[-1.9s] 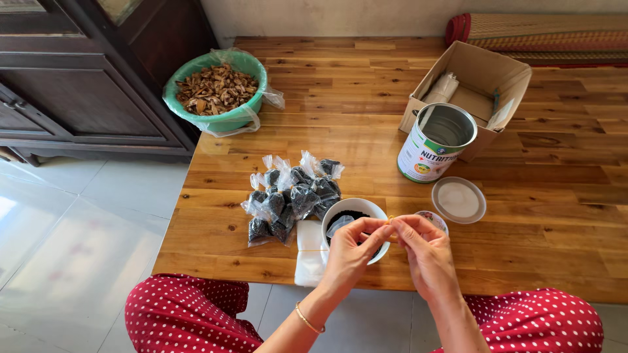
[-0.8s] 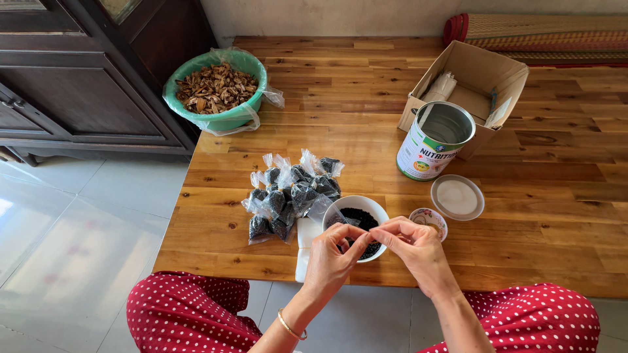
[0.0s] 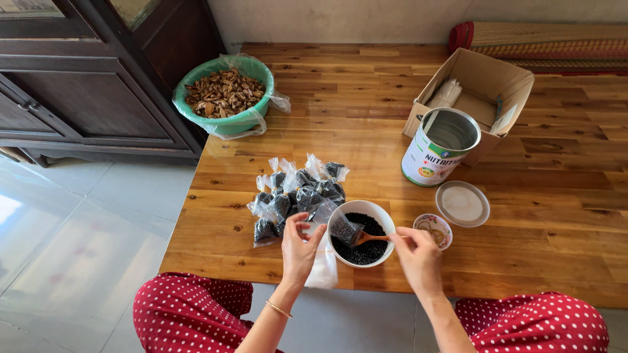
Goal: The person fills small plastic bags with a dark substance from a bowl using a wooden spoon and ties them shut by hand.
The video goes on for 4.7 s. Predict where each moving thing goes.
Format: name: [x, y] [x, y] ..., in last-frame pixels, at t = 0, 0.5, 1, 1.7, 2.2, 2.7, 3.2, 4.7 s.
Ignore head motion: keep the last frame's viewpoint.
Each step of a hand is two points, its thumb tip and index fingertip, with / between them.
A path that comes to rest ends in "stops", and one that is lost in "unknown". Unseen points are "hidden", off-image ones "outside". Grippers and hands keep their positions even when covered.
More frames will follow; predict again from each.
wooden spoon: [378, 237] [385, 235] [382, 243] [402, 214] [398, 230] [360, 232] stops
small plastic bag of black beans: [341, 227] [341, 227] [340, 222] [360, 218] [354, 225] [353, 228] [356, 230] [365, 235]
left hand: [326, 227]/[308, 215] [331, 214]/[326, 212] [337, 209]/[337, 207] [354, 237]/[362, 229] [366, 243]/[347, 206] [352, 216]/[355, 215] [363, 222]/[360, 221] [367, 212]/[364, 214]
right hand: [393, 235]/[398, 230] [405, 231]/[404, 236] [405, 235]/[399, 240] [424, 215]/[417, 211] [412, 230]/[407, 229] [434, 231]/[434, 222] [365, 222]/[368, 221] [380, 218]/[371, 212]

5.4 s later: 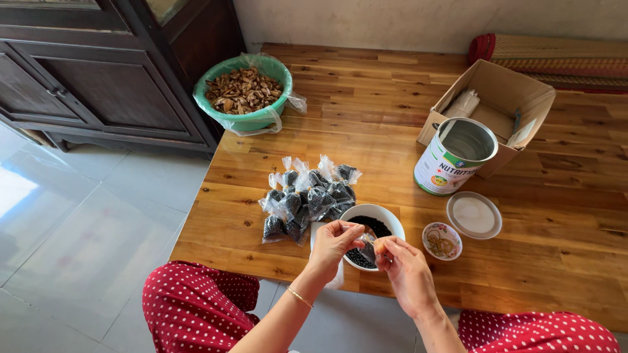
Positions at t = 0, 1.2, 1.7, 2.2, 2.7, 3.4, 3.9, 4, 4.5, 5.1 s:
small plastic bag of black beans: [367, 246] [368, 254] [288, 201] hidden hidden hidden hidden hidden hidden hidden
tied bag of black beans: [345, 173] [345, 173] [345, 173] [345, 173] [345, 173] [387, 176] [373, 165] stops
left hand: [359, 227]/[359, 229] [368, 267]/[359, 234] [291, 200]/[280, 193] [330, 198]/[327, 172] [294, 204]/[288, 182] [295, 221]/[275, 199] [292, 209]/[268, 187] [292, 213]/[277, 192] [316, 275]/[314, 245] [316, 265]/[318, 262]
right hand: [391, 241]/[379, 248] [377, 239]/[370, 238] [423, 235]/[415, 228] [415, 245]/[405, 239] [406, 232]/[397, 228] [362, 195]/[357, 183] [335, 254]/[333, 243] [317, 272]/[318, 255] [322, 275]/[319, 264] [325, 276]/[328, 269]

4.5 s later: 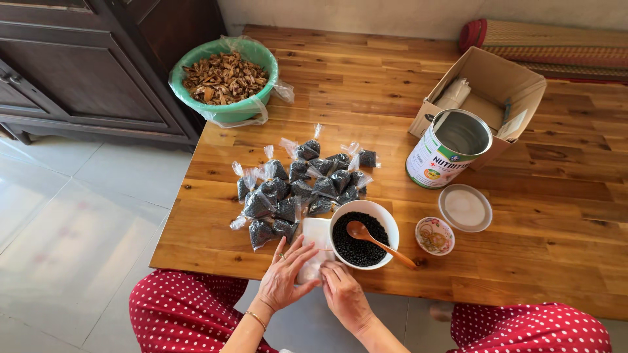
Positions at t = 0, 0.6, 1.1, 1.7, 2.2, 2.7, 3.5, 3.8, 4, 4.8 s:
small clear plastic bag: hidden [324, 275] [325, 266] [329, 257] [340, 265] [345, 267] [346, 283] [349, 287] [354, 289] [357, 268]
left hand: [318, 280]/[316, 248] [318, 271]/[320, 267] [309, 251]/[316, 249] [332, 285]/[328, 268] [308, 254]/[343, 259] [354, 272]/[354, 267] [355, 282]/[353, 276] [361, 314]/[363, 273] [353, 299]/[360, 282] [359, 278]/[357, 247]
right hand: [324, 281]/[321, 268] [329, 283]/[331, 276] [339, 270]/[341, 268] [336, 274]/[334, 267] [365, 289]/[367, 283] [385, 287]/[389, 266] [364, 288]/[360, 276] [371, 296]/[366, 290] [381, 301]/[373, 294] [373, 281]/[364, 285]

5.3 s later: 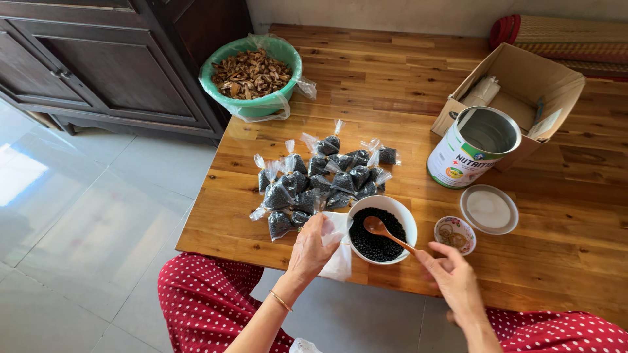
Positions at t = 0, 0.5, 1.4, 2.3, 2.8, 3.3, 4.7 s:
wooden spoon: [392, 237] [398, 233] hidden [398, 216] [380, 222] [402, 232] [397, 205]
small clear plastic bag: [333, 229] [337, 225] [375, 216] [366, 220] [361, 222] [336, 235] [342, 229]
left hand: [341, 237]/[327, 226] [339, 233]/[328, 222] [389, 228]/[372, 205] [371, 245]/[353, 210] [327, 211]/[351, 214] [312, 231]/[317, 231] [319, 227]/[326, 226]
right hand: [421, 256]/[432, 246] [418, 241]/[409, 236] [450, 221]/[439, 213] [401, 211]/[390, 207] [436, 211]/[417, 207] [454, 230]/[442, 225] [449, 220]/[438, 215]

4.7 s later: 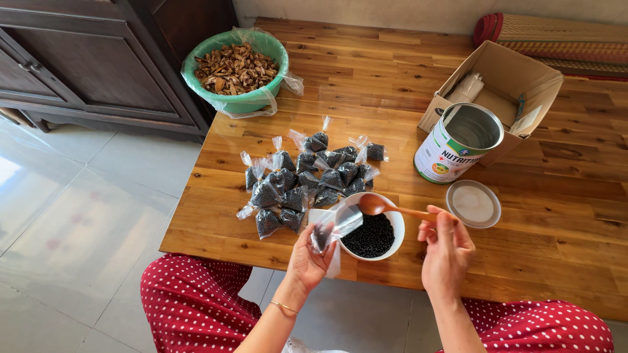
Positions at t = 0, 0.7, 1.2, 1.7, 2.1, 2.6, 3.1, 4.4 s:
wooden spoon: [400, 209] [377, 234] [401, 230] [394, 212] [407, 211] [383, 237] [402, 226] [401, 218]
small clear plastic bag: [335, 227] [322, 225] [333, 228] [341, 226] [328, 224] [325, 224] [333, 227] [322, 217]
right hand: [441, 217]/[430, 212] [412, 231]/[402, 231] [443, 230]/[434, 230] [437, 213]/[424, 210] [441, 215]/[430, 212] [417, 233]/[406, 233] [444, 227]/[435, 227] [426, 219]/[418, 217]

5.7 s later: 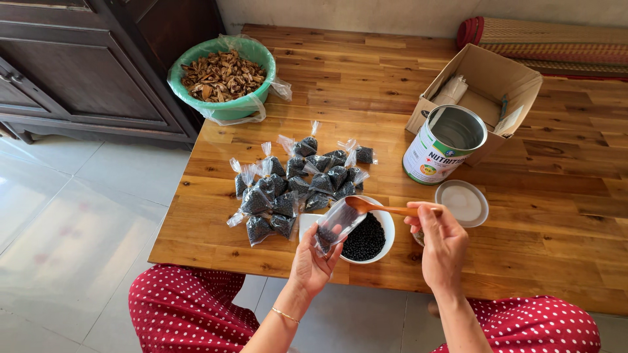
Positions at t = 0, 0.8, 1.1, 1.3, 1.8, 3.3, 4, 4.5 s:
wooden spoon: [390, 209] [381, 241] [389, 232] [403, 211] [394, 207] [401, 203] [399, 216] [383, 243]
small clear plastic bag: [336, 225] [319, 224] [320, 227] [326, 230] [336, 226] [331, 228] [321, 223] [315, 224]
left hand: [314, 224]/[325, 223] [296, 224]/[308, 222] [298, 226]/[309, 225] [303, 227]/[315, 226] [315, 225]/[331, 225] [306, 226]/[322, 225] [299, 223]/[315, 224] [294, 224]/[311, 224]
right hand: [428, 208]/[415, 207] [412, 232]/[401, 236] [428, 226]/[419, 228] [449, 208]/[438, 211] [433, 209]/[420, 206] [448, 202]/[438, 204] [422, 217]/[416, 214] [414, 233]/[403, 236]

